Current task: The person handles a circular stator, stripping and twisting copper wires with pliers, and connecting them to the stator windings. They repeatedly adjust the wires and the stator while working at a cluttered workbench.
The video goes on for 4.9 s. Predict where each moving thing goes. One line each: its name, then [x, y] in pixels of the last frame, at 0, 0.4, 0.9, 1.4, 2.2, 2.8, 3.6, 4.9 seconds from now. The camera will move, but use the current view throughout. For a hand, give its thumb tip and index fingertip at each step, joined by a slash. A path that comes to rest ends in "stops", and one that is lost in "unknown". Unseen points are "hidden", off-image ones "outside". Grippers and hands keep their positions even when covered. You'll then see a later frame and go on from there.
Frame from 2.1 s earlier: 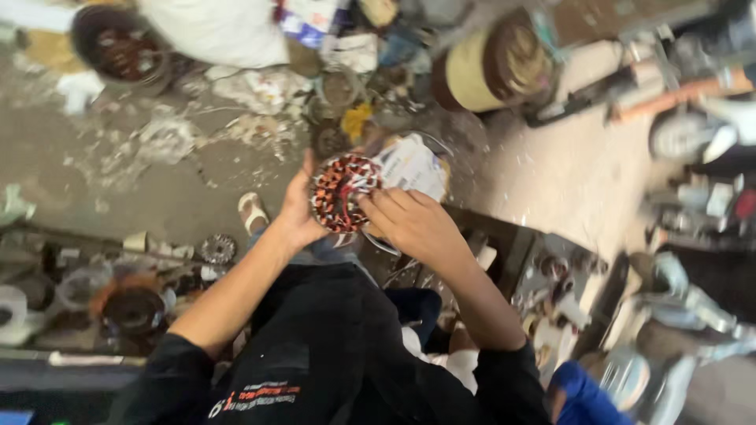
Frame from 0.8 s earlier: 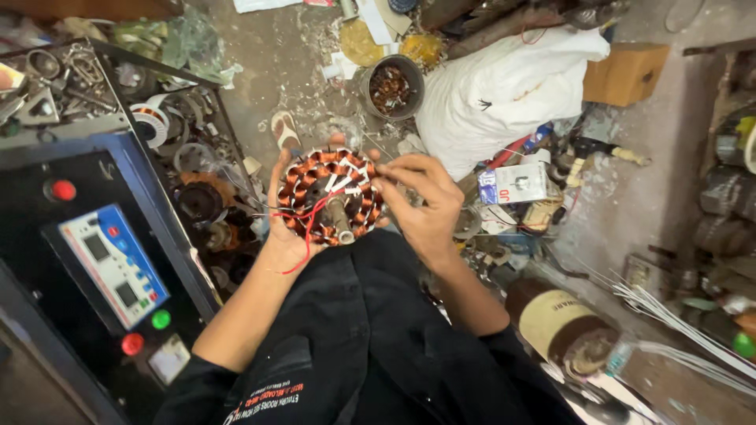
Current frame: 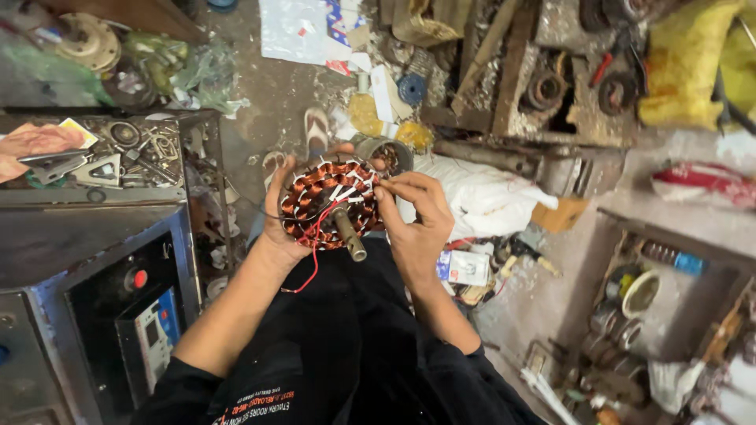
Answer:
copper-wound circular stator with shaft and red leads: [332, 203] [366, 126] [378, 53] outside outside outside outside outside
left hand: [288, 152]/[354, 149] [307, 81]/[369, 66] [316, 4]/outside outside outside outside outside outside
right hand: [379, 193]/[389, 184] [410, 102]/[418, 79] [407, 12]/outside outside outside outside outside outside

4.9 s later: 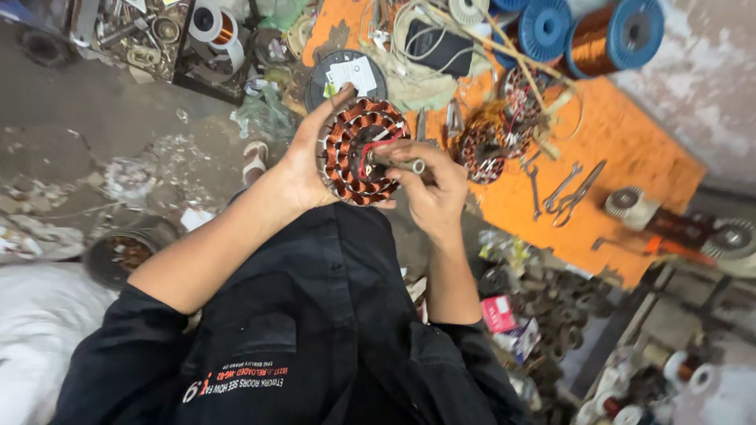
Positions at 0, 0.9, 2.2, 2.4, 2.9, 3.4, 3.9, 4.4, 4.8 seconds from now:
copper-wound circular stator with shaft and red leads: [364, 151] [422, 126] [357, 94] [355, 92] [352, 90] [353, 95] [354, 91] stops
left hand: [344, 88]/[391, 120] [416, 105]/[432, 75] [212, 76]/[214, 64] [234, 66]/[238, 55] [347, 52]/[347, 25] [362, 61]/[363, 46] [352, 55]/[352, 34] [377, 121]/[374, 99] [311, 110]/[309, 89]
right hand: [393, 171]/[401, 151] [445, 114]/[430, 100] [364, 94]/[370, 80] [360, 91]/[368, 78] [376, 95]/[382, 77] [366, 68]/[389, 17] [383, 90]/[396, 57] [395, 109]/[393, 96] outside

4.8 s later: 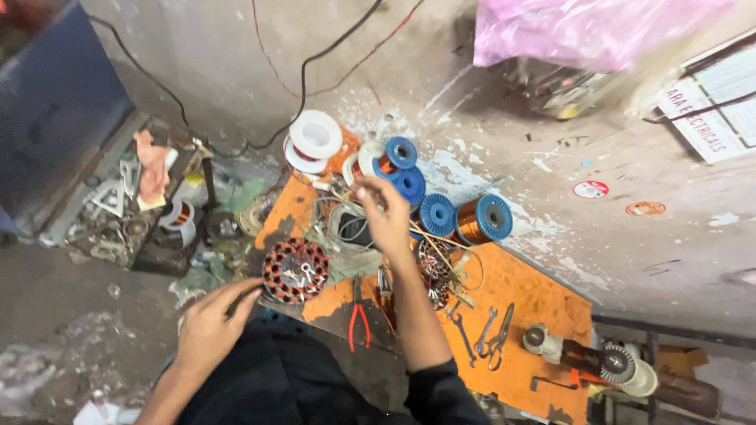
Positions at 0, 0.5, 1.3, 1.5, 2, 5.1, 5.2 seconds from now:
yellowish two-wire test cord with white plug: [435, 241] [435, 241] [418, 232] [417, 233] [444, 250] [182, 243] [203, 245]
left hand: [257, 294]/[257, 278] [124, 295]/[124, 285] [185, 266]/[187, 252] [157, 286]/[160, 275] [196, 278]/[198, 266] [82, 280]/[106, 266] [129, 285]/[141, 262]
right hand: [362, 192]/[359, 181] [391, 202]/[393, 194] [340, 203]/[352, 191] [341, 199]/[345, 190] [406, 176]/[403, 171] [439, 153]/[427, 156] [398, 208]/[390, 213]

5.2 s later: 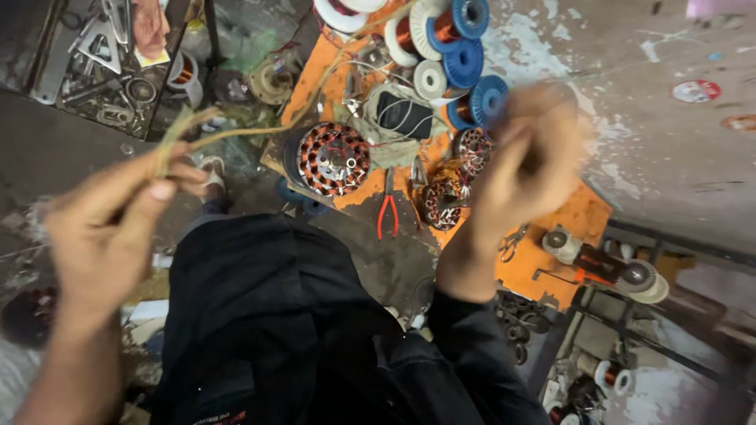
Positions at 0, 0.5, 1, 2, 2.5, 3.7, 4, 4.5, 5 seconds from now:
yellowish two-wire test cord with white plug: [242, 132] [306, 183] [301, 156] [302, 141] [299, 141] [299, 139] [298, 133] [295, 134] [298, 124]
left hand: [168, 183]/[176, 155] [317, 241]/[332, 225] [296, 183]/[305, 206] [313, 170]/[312, 200] [309, 171]/[310, 200] [321, 189]/[320, 211] [327, 195]/[332, 214] [318, 174]/[329, 194] [365, 180]/[362, 203]
right hand: [506, 112]/[492, 117] [313, 253]/[324, 236] [401, 201]/[390, 197] [393, 186]/[382, 183] [376, 200]/[369, 202] [402, 171]/[394, 170] [386, 140]/[381, 144] [380, 128]/[375, 134] [379, 130]/[374, 134]

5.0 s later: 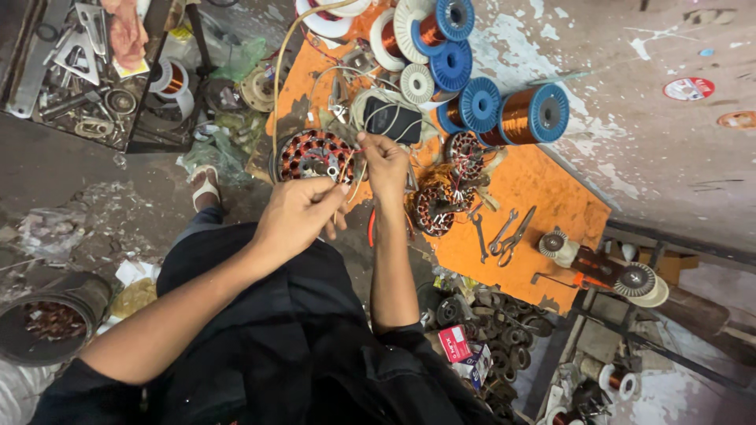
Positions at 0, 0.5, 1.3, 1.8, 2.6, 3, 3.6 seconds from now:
yellowish two-wire test cord with white plug: [275, 132] [279, 128] [281, 146] [280, 142] [273, 132] [266, 132] [284, 46]
left hand: [343, 189]/[342, 213] [356, 179]/[354, 204] [295, 211]/[298, 236] [310, 205]/[309, 229] [309, 201]/[310, 225] [295, 205]/[303, 223] [207, 138]/[217, 138]
right hand: [362, 136]/[358, 141] [363, 138]/[358, 141] [369, 192]/[367, 192] [359, 209]/[358, 208] [345, 188]/[351, 184] [338, 195]/[344, 188] [361, 152]/[364, 128]

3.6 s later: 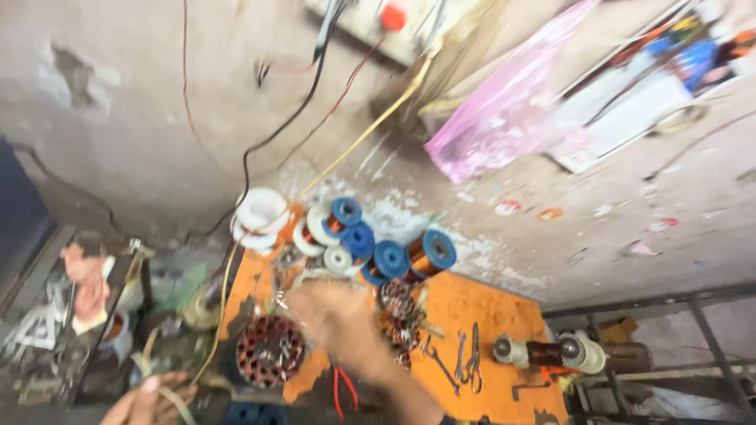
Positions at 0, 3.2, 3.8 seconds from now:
yellowish two-wire test cord with white plug: [230, 260] [421, 263] [435, 289]
left hand: [170, 348]/[178, 347] [279, 260]/[267, 262] [263, 325]/[259, 317]
right hand: [298, 305]/[296, 289] [450, 285]/[454, 285] [406, 315]/[405, 307]

